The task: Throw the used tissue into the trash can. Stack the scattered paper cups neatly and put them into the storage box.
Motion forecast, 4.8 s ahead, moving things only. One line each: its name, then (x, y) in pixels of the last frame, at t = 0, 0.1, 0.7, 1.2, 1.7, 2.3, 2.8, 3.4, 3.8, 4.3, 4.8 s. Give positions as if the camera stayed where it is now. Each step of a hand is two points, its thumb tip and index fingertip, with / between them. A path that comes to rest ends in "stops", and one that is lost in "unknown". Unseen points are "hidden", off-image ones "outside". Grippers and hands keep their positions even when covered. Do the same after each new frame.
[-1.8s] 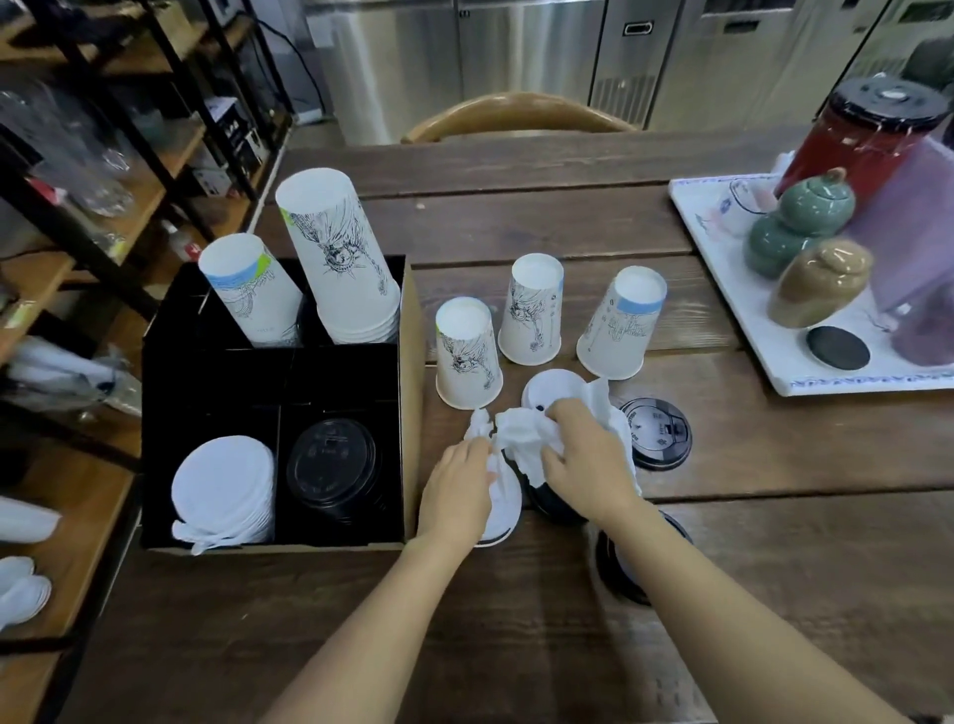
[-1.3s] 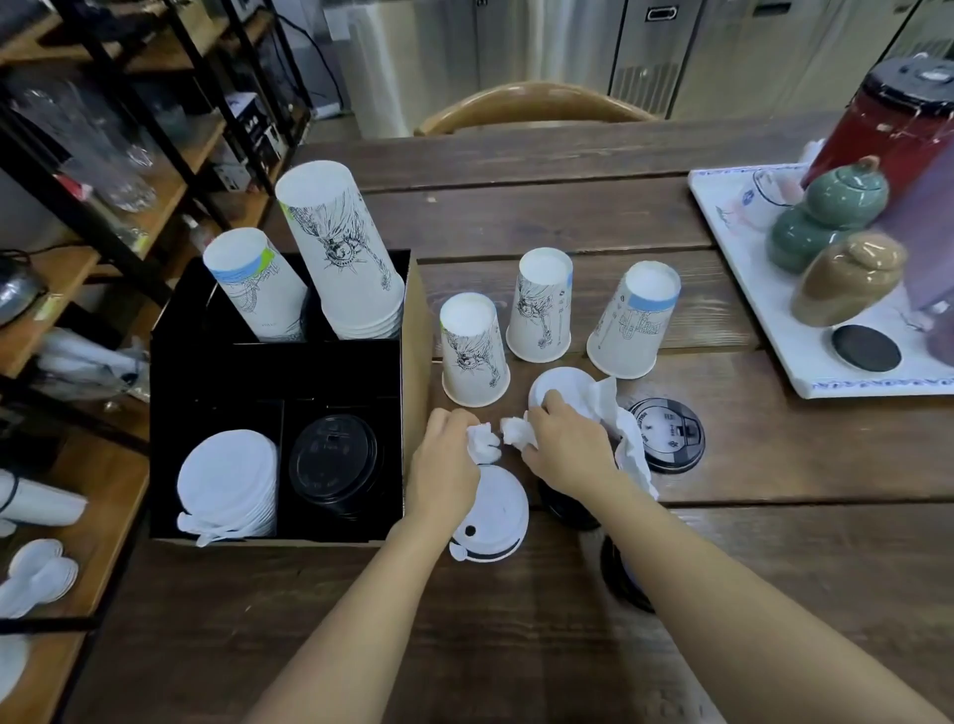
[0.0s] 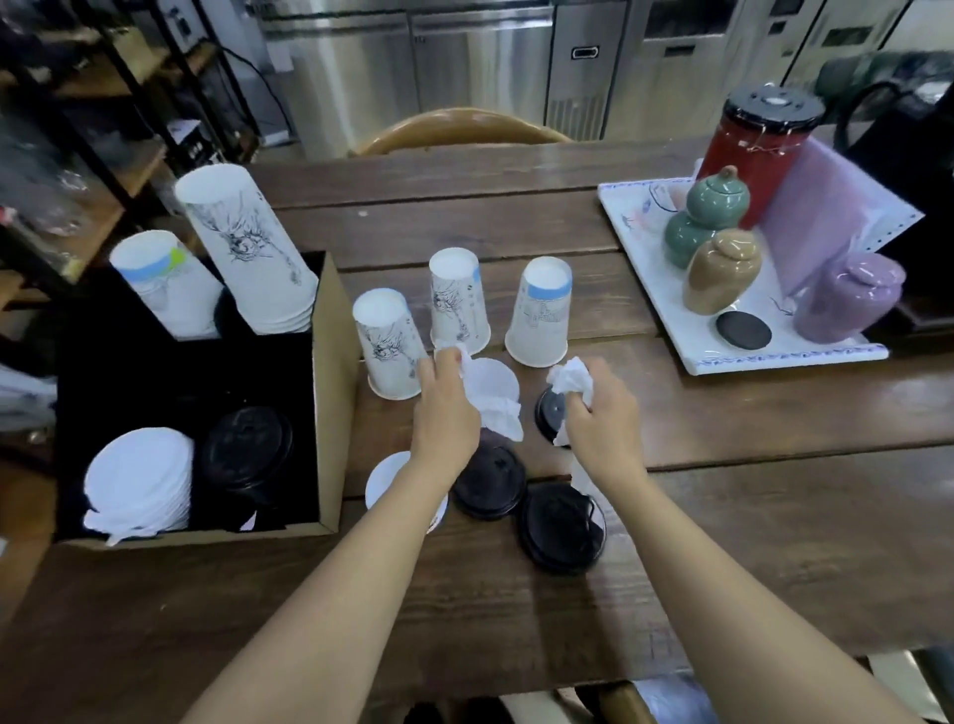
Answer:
crumpled white tissue: (569, 382) (528, 387) outside outside outside outside outside hidden hidden hidden hidden
small crumpled white tissue: (480, 391) (452, 400) outside outside outside outside outside hidden hidden hidden hidden
left hand: (446, 398)/(460, 364) (414, 405)/(436, 364) outside outside outside outside outside outside outside (349, 319)/(321, 276) (398, 317)/(368, 279)
right hand: (576, 389)/(563, 383) (532, 391)/(527, 400) (33, 613)/(55, 663) outside outside outside outside outside (36, 530)/(101, 372) (374, 330)/(399, 241) (393, 336)/(400, 273)

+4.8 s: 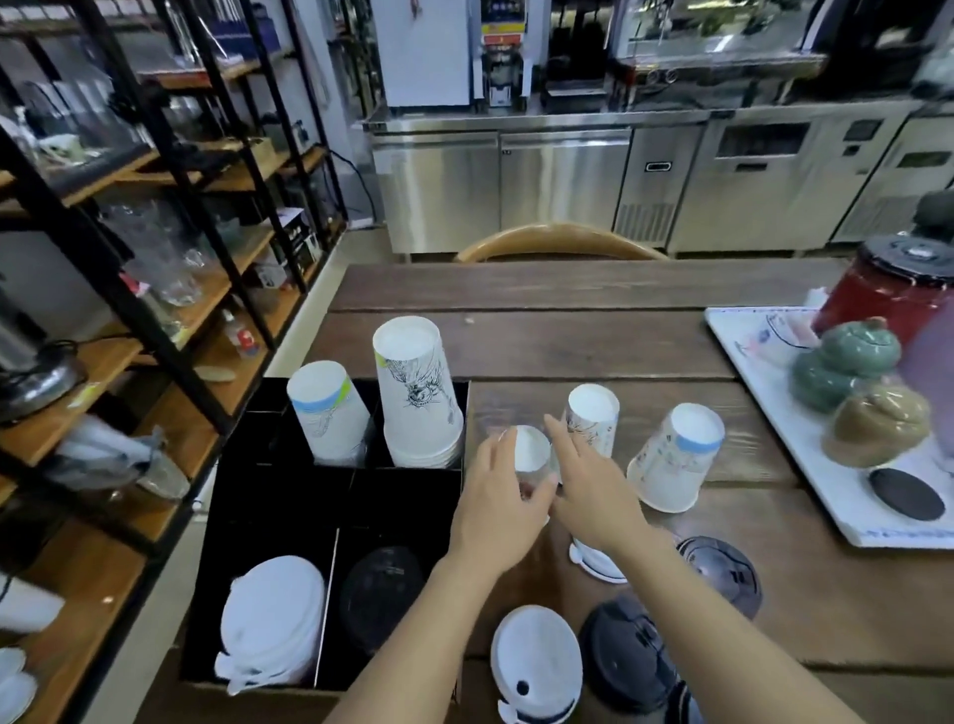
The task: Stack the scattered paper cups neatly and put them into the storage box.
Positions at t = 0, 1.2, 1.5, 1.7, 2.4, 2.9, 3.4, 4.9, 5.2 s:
paper cup with black drawing and green mark: (528, 460) (619, 331) (597, 390) (582, 425) (593, 362) (730, 359) (670, 451) (501, 210) (402, 254)
left hand: (553, 469)/(516, 419) (626, 329)/(603, 306) (610, 382)/(591, 368) (591, 403)/(583, 409) (556, 357)/(576, 368) (693, 343)/(709, 360) (625, 443)/(645, 438) (440, 206)/(464, 232) (348, 252)/(377, 270)
right hand: (536, 481)/(544, 413) (606, 336)/(638, 287) (588, 393)/(607, 364) (568, 431)/(596, 379) (572, 382)/(605, 346) (702, 385)/(740, 347) (700, 492)/(691, 430) (463, 319)/(493, 233) (392, 357)/(400, 289)

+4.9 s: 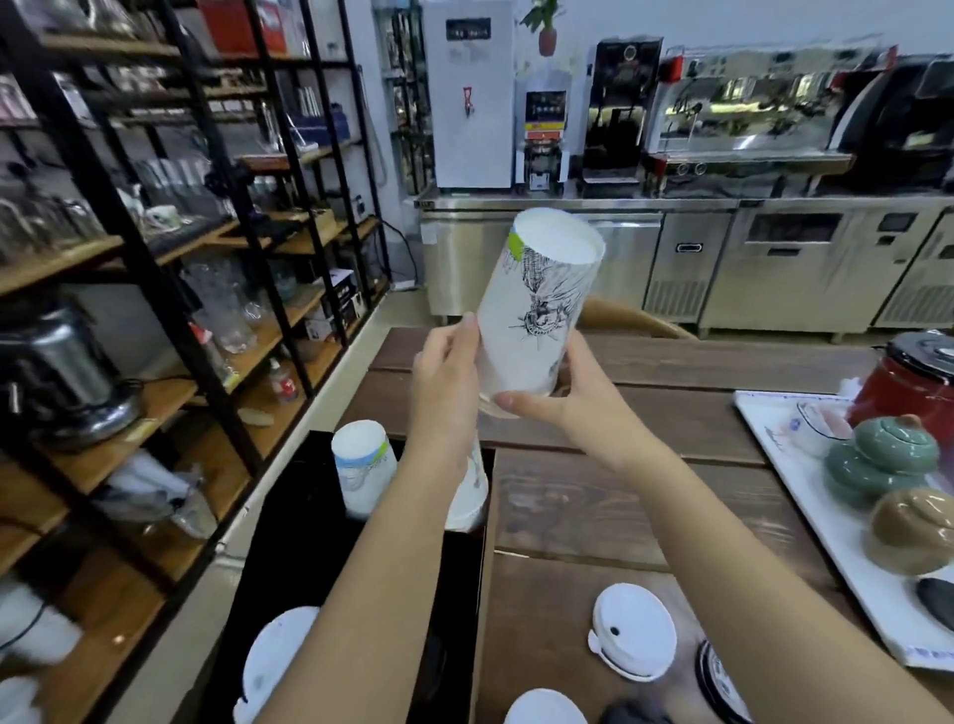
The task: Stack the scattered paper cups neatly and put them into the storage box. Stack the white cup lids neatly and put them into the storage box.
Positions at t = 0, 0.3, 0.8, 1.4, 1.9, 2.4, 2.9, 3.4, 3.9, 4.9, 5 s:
paper cup with black drawing and green mark: (534, 306) (445, 335) (444, 424) stops
white cup lid: (634, 631) (634, 631) (634, 631) (634, 631) (629, 622) (608, 605) (591, 652) outside outside (562, 692) (538, 669)
white cup lid: (544, 709) (544, 709) (544, 709) (544, 709) (544, 709) (544, 709) (544, 709) (544, 709) outside (557, 723) (533, 699)
left hand: (482, 305)/(501, 324) (402, 334)/(423, 347) (411, 385)/(429, 403) (529, 458)/(517, 421) (620, 629)/(605, 594) (600, 602)/(579, 570) (580, 638)/(554, 612) (544, 683)/(511, 687) (541, 714)/(534, 709) (561, 654)/(553, 632) (533, 610)/(528, 599)
right hand: (495, 397)/(526, 323) (430, 426)/(442, 366) (434, 459)/(450, 401) (531, 519)/(562, 454) (615, 665)/(647, 581) (601, 637)/(625, 563) (589, 696)/(597, 600) outside/(555, 669) outside/(561, 701) (565, 661)/(549, 599) (542, 656)/(522, 596)

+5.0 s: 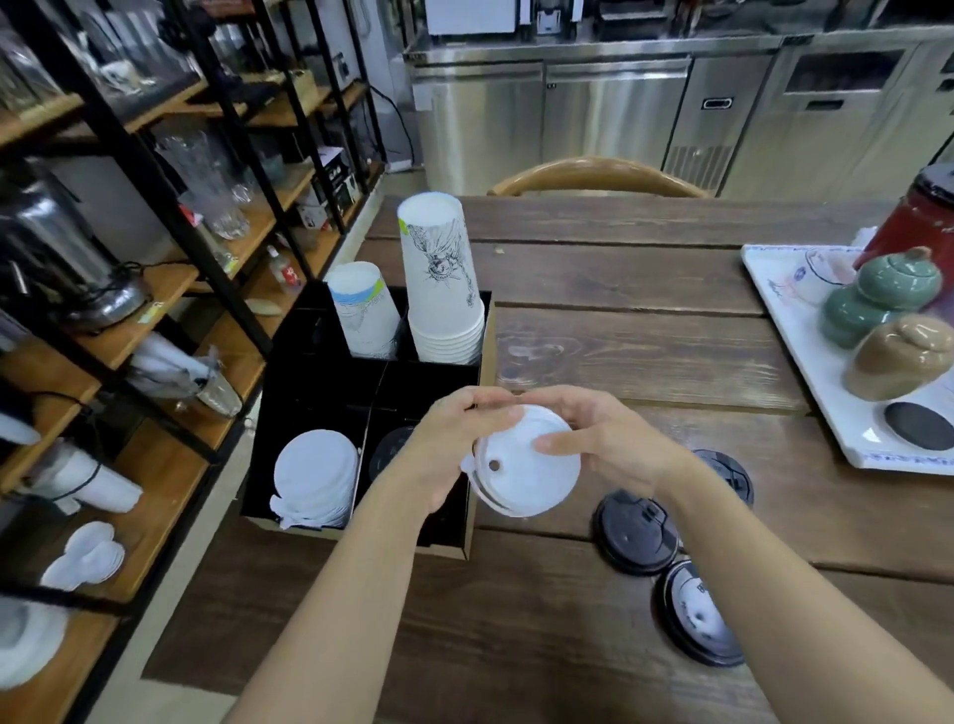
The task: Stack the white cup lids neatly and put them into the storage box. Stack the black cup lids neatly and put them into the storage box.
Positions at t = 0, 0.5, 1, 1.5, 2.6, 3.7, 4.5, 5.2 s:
white cup lid: (526, 457) (378, 413) (307, 435) (309, 444) (309, 459) stops
black cup lid: (637, 530) hidden hidden hidden hidden (668, 510) (719, 605) (730, 522)
black cup lid: (702, 611) (702, 611) (702, 611) (702, 611) (702, 611) (702, 611) (702, 611) (705, 543)
left hand: (522, 407)/(519, 403) (360, 413)/(364, 405) (297, 447)/(297, 464) (232, 447)/(242, 450) (443, 388)/(443, 362) (641, 493)/(626, 472) (698, 579)/(692, 560) (709, 504)/(692, 470)
right hand: (530, 443)/(513, 402) (395, 397)/(399, 374) (310, 400)/(317, 390) (307, 412)/(302, 413) (463, 384)/(461, 386) (685, 493)/(694, 474) (737, 596)/(753, 638) (738, 522)/(747, 534)

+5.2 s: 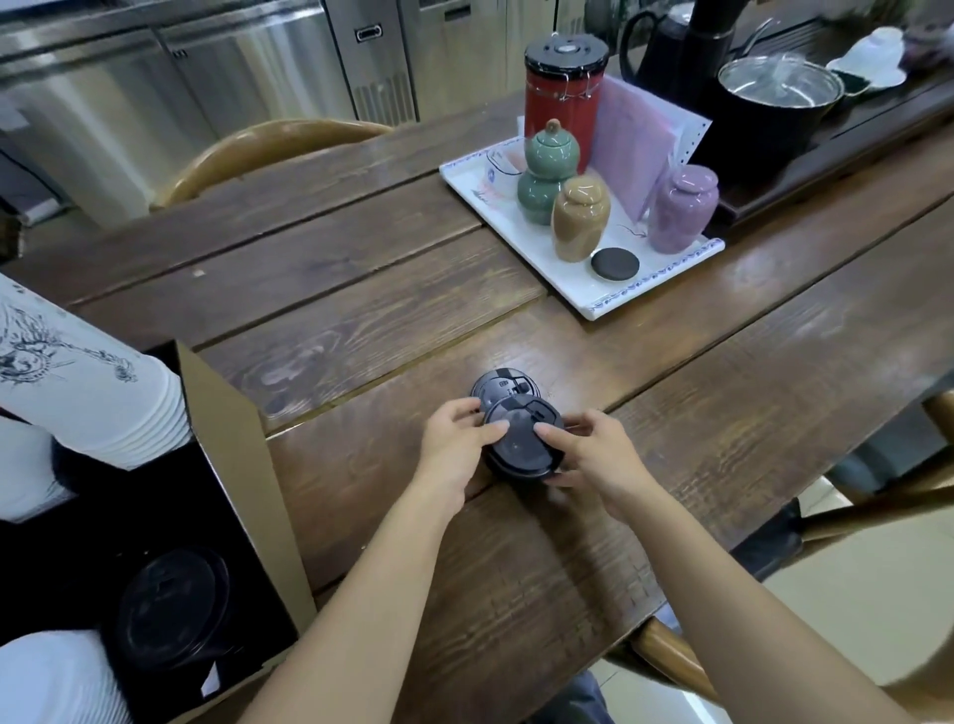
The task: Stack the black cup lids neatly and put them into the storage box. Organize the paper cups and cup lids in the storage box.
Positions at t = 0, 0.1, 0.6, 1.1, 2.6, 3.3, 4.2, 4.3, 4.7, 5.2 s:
paper cup with black drawing and green mark: (60, 366) (60, 366) (60, 366) (60, 366) (60, 366) (60, 366) (60, 366) (43, 352) (29, 354) (20, 354)
black cup lid: (523, 434) (521, 414) (507, 389) (499, 388) (114, 582) (155, 597) stops
black cup lid: (523, 455) (521, 434) hidden hidden hidden hidden hidden hidden hidden hidden
left hand: (505, 426)/(483, 402) (500, 398)/(485, 376) (487, 364)/(489, 354) (477, 366)/(475, 374) (43, 594)/(77, 601) (90, 613)/(111, 625) outside outside outside outside
right hand: (531, 428)/(546, 429) (529, 404)/(540, 409) (512, 378)/(519, 402) (485, 396)/(520, 381) (100, 559)/(131, 535) (147, 571)/(180, 535) (86, 446)/(92, 300) (64, 454)/(59, 301) (49, 456)/outside (34, 470)/(8, 446)

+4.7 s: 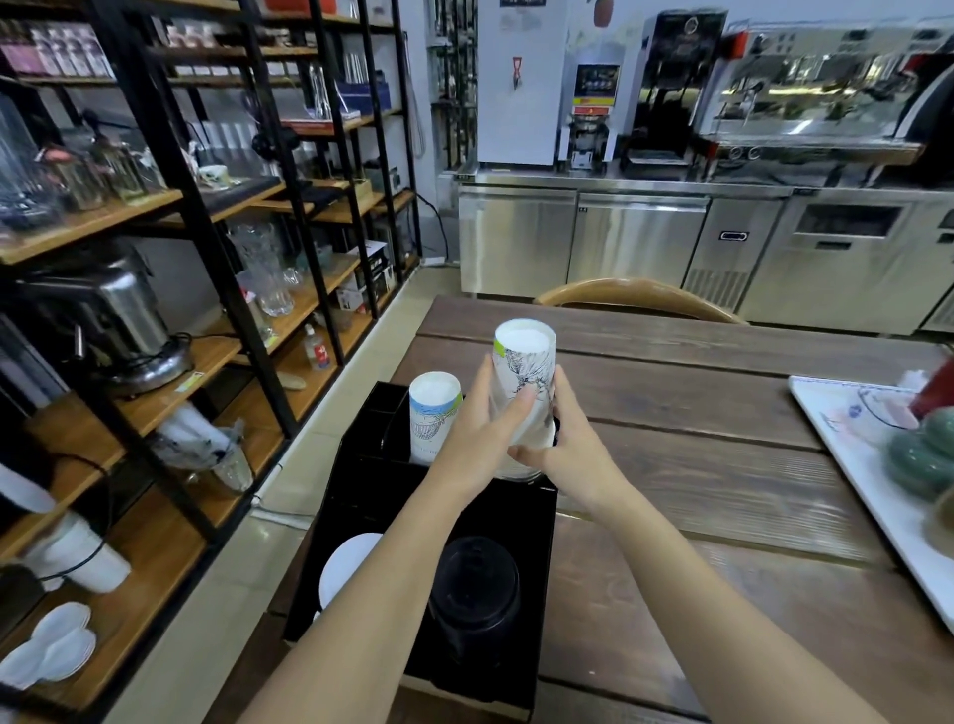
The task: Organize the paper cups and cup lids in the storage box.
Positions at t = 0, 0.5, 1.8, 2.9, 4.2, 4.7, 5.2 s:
white cup lid: (347, 567) (347, 567) (347, 567) (347, 567) (347, 567) (356, 595) (364, 599)
black cup lid: (474, 582) (474, 582) (474, 582) (475, 582) (492, 571) stops
left hand: (538, 387)/(503, 344) (424, 356)/(434, 369) (403, 365)/(433, 380) (450, 526)/(445, 509) (347, 525)/(349, 501) (353, 549)/(353, 533) (352, 552)/(352, 543)
right hand: (506, 449)/(524, 365) (503, 455)/(491, 430) (390, 467)/(439, 397) (488, 545)/(491, 520) (418, 544)/(403, 523) (390, 567)/(402, 583) (393, 577)/(399, 584)

